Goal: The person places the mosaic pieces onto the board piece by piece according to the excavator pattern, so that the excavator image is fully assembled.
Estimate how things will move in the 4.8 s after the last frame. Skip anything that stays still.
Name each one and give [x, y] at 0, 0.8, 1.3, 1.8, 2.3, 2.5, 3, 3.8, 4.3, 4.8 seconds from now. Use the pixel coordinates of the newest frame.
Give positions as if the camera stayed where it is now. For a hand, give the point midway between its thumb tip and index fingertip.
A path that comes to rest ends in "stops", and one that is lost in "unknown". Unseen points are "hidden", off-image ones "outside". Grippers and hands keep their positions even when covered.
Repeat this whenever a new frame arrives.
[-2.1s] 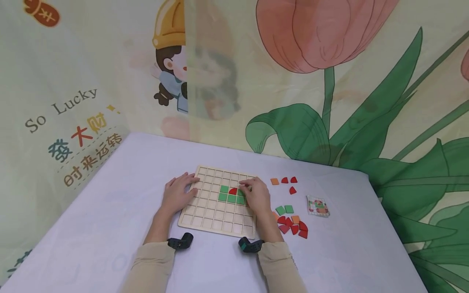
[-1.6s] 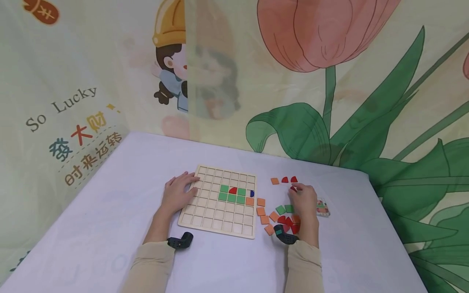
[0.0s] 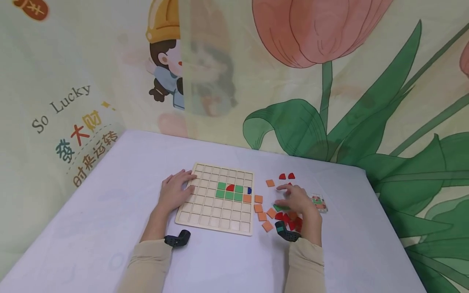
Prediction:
red quarter-circle tile: [282, 177] [282, 177] [282, 177] [281, 179] [278, 185] [279, 185] [249, 182] [218, 202] stops
right hand: [274, 196] [267, 183] [268, 183] [278, 183] [278, 183] [277, 185] [250, 181] [218, 201] [222, 201] [256, 197]

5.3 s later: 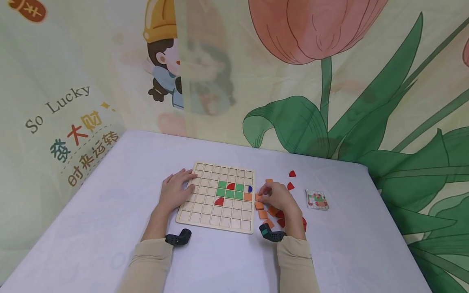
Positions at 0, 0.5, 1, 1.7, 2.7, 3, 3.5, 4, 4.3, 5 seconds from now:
orange square tile: [259, 198] [259, 197] [253, 192] [229, 202] stops
orange square tile: [269, 181] [269, 181] [269, 181] [269, 181] [269, 181] [268, 182] [268, 185] [266, 188] [248, 192] [238, 203]
right hand: [258, 197] [257, 197] [252, 192] [230, 201] [238, 193] [269, 181] [269, 186] [266, 187] [250, 193] [238, 202]

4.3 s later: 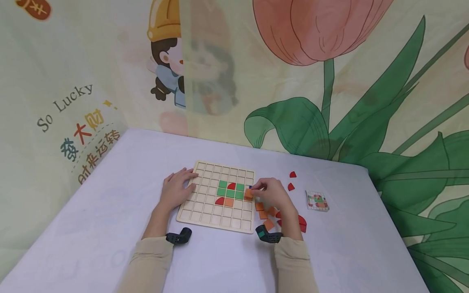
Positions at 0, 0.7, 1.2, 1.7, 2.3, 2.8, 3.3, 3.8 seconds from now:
orange square tile: [249, 192] [239, 203] stops
right hand: [251, 193] [239, 202] [238, 202] [238, 202] [261, 186] [288, 185] [288, 187] [283, 184]

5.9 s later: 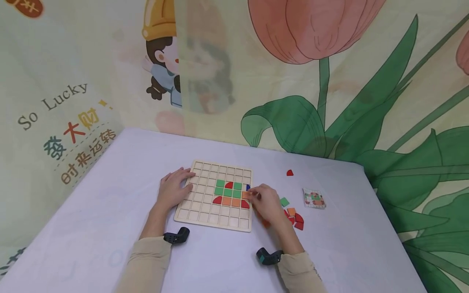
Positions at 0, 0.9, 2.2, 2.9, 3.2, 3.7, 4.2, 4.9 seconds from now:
red quarter-circle tile: [289, 173] hidden [262, 195] [243, 212] stops
right hand: [250, 194] [268, 192] [260, 194] [243, 212] [242, 213] [243, 212] [250, 206] [276, 203]

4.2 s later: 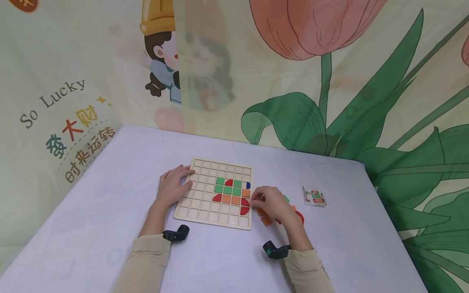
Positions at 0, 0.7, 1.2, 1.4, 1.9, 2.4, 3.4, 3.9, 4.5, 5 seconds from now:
orange square tile: [257, 203] [257, 203] [257, 203] [257, 203] [257, 203] [257, 202] [234, 210] stops
right hand: [250, 204] [276, 201] [275, 199] [274, 199] [257, 202] [255, 202] [234, 209] [239, 208] [267, 208] [262, 205]

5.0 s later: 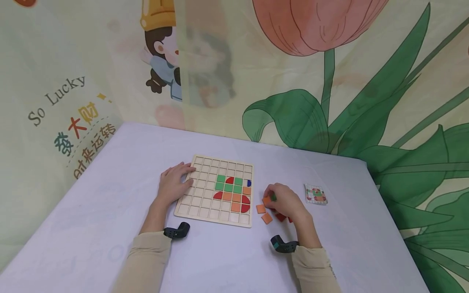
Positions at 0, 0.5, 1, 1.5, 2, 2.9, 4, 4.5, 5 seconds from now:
orange square tile: [267, 200] [263, 193] [229, 202] [226, 206] [225, 206] [226, 205] [226, 205] hidden hidden
red quarter-circle tile: [274, 208] [274, 208] [274, 208] [274, 208] [274, 208] [269, 203] [236, 195] [220, 201] [216, 202]
right hand: [263, 203] [259, 194] [227, 200] [224, 205] [225, 207] [266, 207] [235, 195] [220, 203] [216, 204]

